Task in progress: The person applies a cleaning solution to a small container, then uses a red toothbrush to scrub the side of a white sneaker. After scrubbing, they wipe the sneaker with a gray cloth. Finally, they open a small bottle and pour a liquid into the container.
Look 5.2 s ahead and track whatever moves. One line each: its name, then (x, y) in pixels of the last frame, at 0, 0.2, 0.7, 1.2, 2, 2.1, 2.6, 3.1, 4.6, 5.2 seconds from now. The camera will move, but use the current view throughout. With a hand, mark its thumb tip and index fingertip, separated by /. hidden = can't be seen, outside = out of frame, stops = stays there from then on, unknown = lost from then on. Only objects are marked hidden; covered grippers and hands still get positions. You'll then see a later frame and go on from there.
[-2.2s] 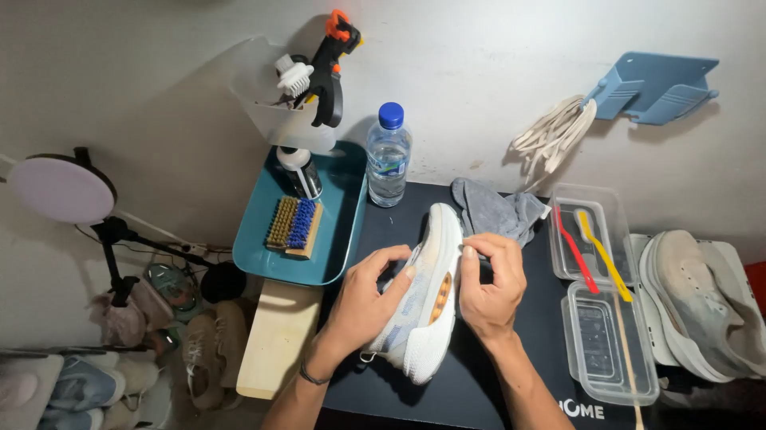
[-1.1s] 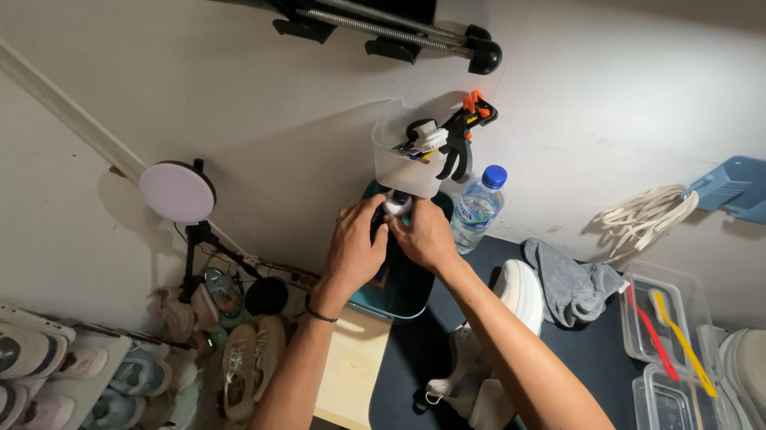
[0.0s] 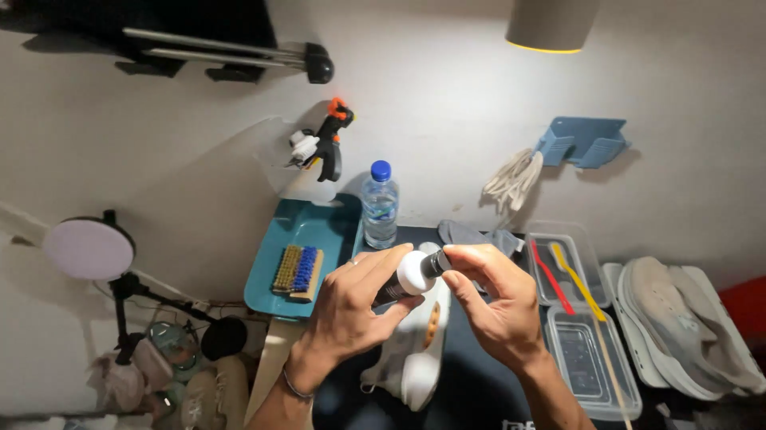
black and white cleaner bottle: (403, 279) (468, 305) (579, 376) (636, 395) (670, 410) (666, 405) (656, 395) (659, 391) (663, 392) (673, 396)
left hand: (420, 292)/(411, 251) (482, 322)/(470, 275) (568, 331)/(569, 314) (616, 343)/(630, 338) (560, 358)/(540, 355) (556, 373)/(538, 369) (557, 379)/(538, 370) (560, 382)/(560, 361) stops
right hand: (450, 277)/(446, 254) (506, 327)/(507, 264) (528, 391)/(550, 338) (577, 405)/(614, 362) outside/(670, 401) outside/(667, 396) (659, 422)/(668, 406) (656, 418)/(668, 399) (656, 413)/(664, 397) (656, 411)/(672, 415)

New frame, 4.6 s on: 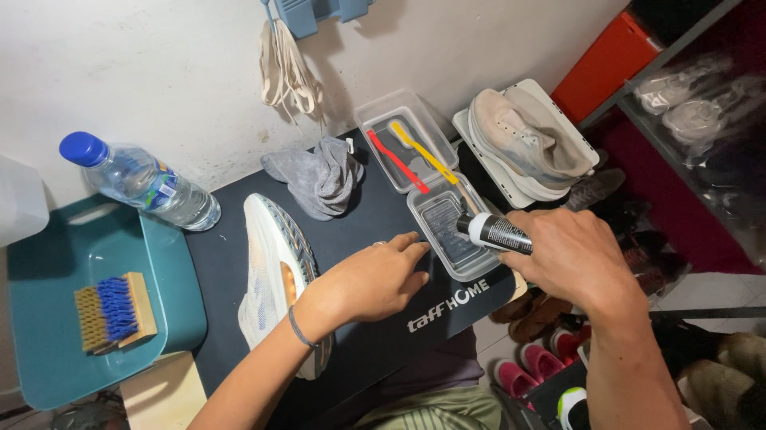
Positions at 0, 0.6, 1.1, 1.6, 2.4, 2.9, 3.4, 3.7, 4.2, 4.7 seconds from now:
black and white cleaner bottle: (506, 235) (512, 237) (517, 237) (516, 250) (465, 270) (323, 276) (32, 354) (31, 312) (55, 265) (25, 256)
left hand: (424, 278)/(424, 248) (423, 275)/(425, 248) (427, 264)/(427, 241) (427, 265)/(425, 246) (489, 256)/(466, 227) (305, 256)/(288, 200) (22, 393)/outside (27, 337)/outside outside (2, 351)/outside
right hand: (509, 255)/(514, 233) (506, 255)/(522, 248) (497, 258)/(505, 235) (497, 265)/(505, 234) (476, 278)/(460, 230) (324, 273)/(306, 273) (34, 385)/(4, 319) (78, 316)/outside (45, 292)/(37, 252) (6, 280)/(8, 236)

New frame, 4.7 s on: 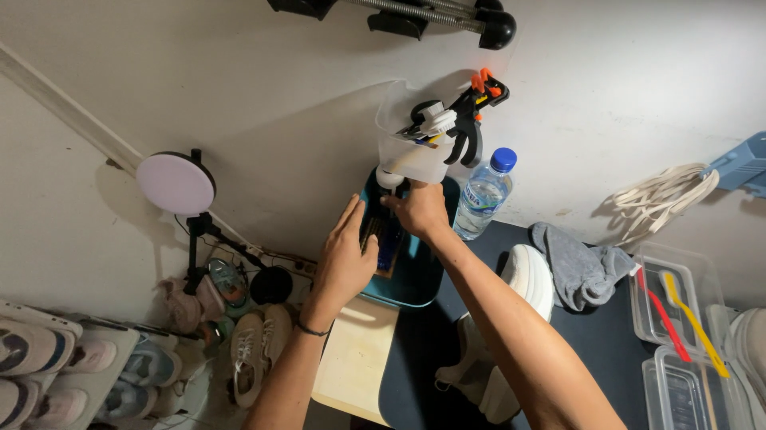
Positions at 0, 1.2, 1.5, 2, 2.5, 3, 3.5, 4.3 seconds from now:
red toothbrush: (664, 319) (664, 319) (666, 308) (713, 325) (722, 362) (737, 372) (742, 380) outside
left hand: (372, 236)/(362, 202) (644, 352)/(657, 351) (691, 385)/(656, 398) (681, 411)/(672, 397) (684, 399)/(677, 399) (698, 405)/(681, 413) (693, 398)/(681, 409) (693, 399)/(682, 408)
right hand: (387, 195)/(401, 171) (726, 338)/(709, 328) (688, 325)/(693, 323) (744, 347)/(723, 321) (751, 389)/(742, 358) (761, 400)/(755, 370) outside/(764, 384) outside

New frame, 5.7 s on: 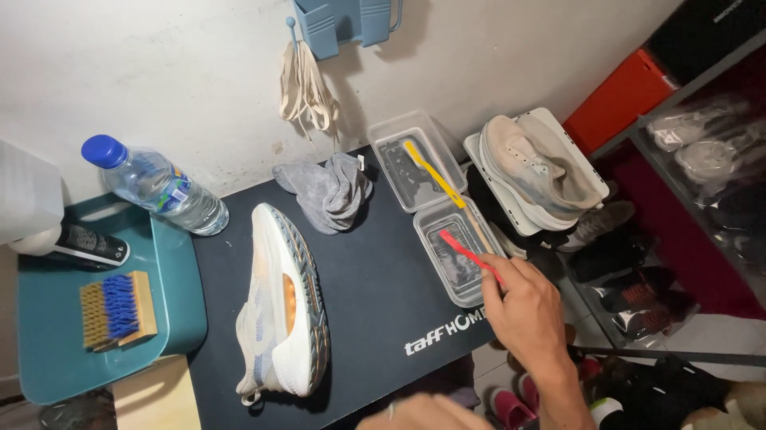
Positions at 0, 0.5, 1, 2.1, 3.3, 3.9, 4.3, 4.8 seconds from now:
red toothbrush: (478, 260) (479, 259) (486, 261) (484, 255) (492, 270) (490, 263) (484, 260) (484, 282)
right hand: (490, 273)/(479, 254) (491, 275)/(487, 262) (498, 279)/(492, 265) (495, 273)/(489, 265) (500, 289)/(492, 282) (496, 284)/(489, 276) (493, 281)/(485, 272) (499, 297)/(488, 290)

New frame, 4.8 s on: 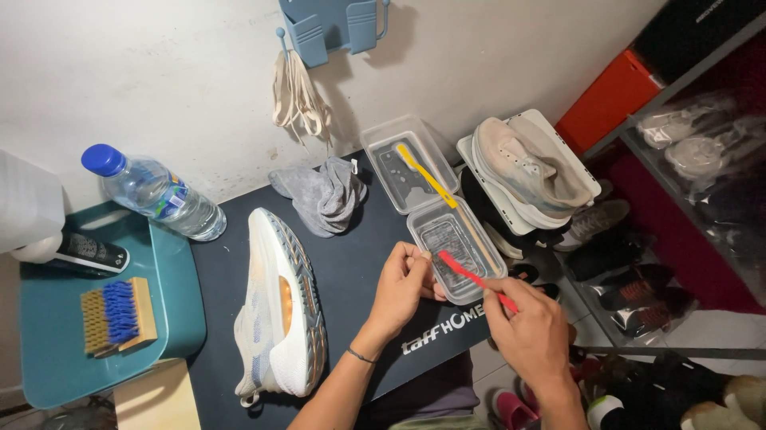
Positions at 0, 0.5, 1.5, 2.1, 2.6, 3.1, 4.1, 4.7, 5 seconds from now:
white sneaker with orange sole insert: (279, 303) (279, 303) (279, 303) (279, 303) (279, 303) (279, 303) (272, 302) (314, 307) (321, 293)
red toothbrush: (479, 281) (467, 260) (480, 276) (472, 272) (482, 275) (481, 271) (359, 267) (457, 259) (460, 259)
left hand: (428, 253)/(424, 264) (427, 255)/(423, 266) (426, 254)/(421, 266) (426, 254)/(421, 265) (425, 254)/(421, 265) (423, 255)/(419, 265) (284, 341)/(240, 282) (301, 365)/(298, 292) (308, 351)/(313, 276)
right hand: (493, 295)/(483, 289) (480, 270)/(474, 263) (493, 294)/(485, 280) (488, 287)/(482, 275) (492, 291)/(486, 276) (494, 290)/(490, 275) (372, 272)/(364, 272) (465, 270)/(464, 257) (469, 269)/(469, 258)

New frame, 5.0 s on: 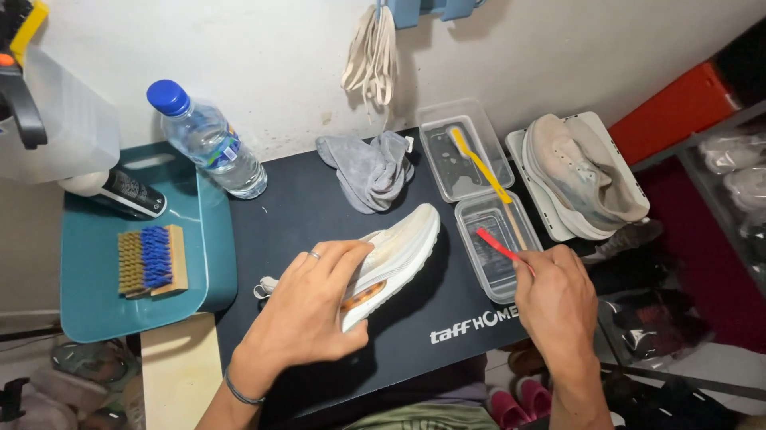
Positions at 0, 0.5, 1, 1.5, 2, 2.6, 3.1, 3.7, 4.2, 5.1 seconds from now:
white sneaker with orange sole insert: (365, 269) (354, 259) (340, 264) (344, 267) (343, 280) (347, 280) (346, 276) (345, 279) (347, 275) (344, 272)
red toothbrush: (511, 256) (515, 251) (522, 247) (452, 248) (439, 242) (431, 264) (432, 245) (416, 257) (424, 258) (427, 270)
left hand: (357, 326)/(371, 251) (360, 307)/(356, 249) (347, 313)/(338, 253) (369, 310)/(342, 251) (355, 321)/(344, 259) (357, 325)/(334, 269) (357, 324)/(333, 270) (359, 324)/(333, 270) (359, 325)/(337, 274) (360, 316)/(334, 272)
right hand: (521, 267)/(520, 256) (525, 269)/(523, 257) (531, 266)/(524, 247) (449, 242)/(460, 255) (411, 244)/(429, 250) (398, 260)/(416, 268) (393, 258)/(412, 261) (385, 253)/(405, 260) (388, 262)/(403, 266) (382, 281)/(403, 282)

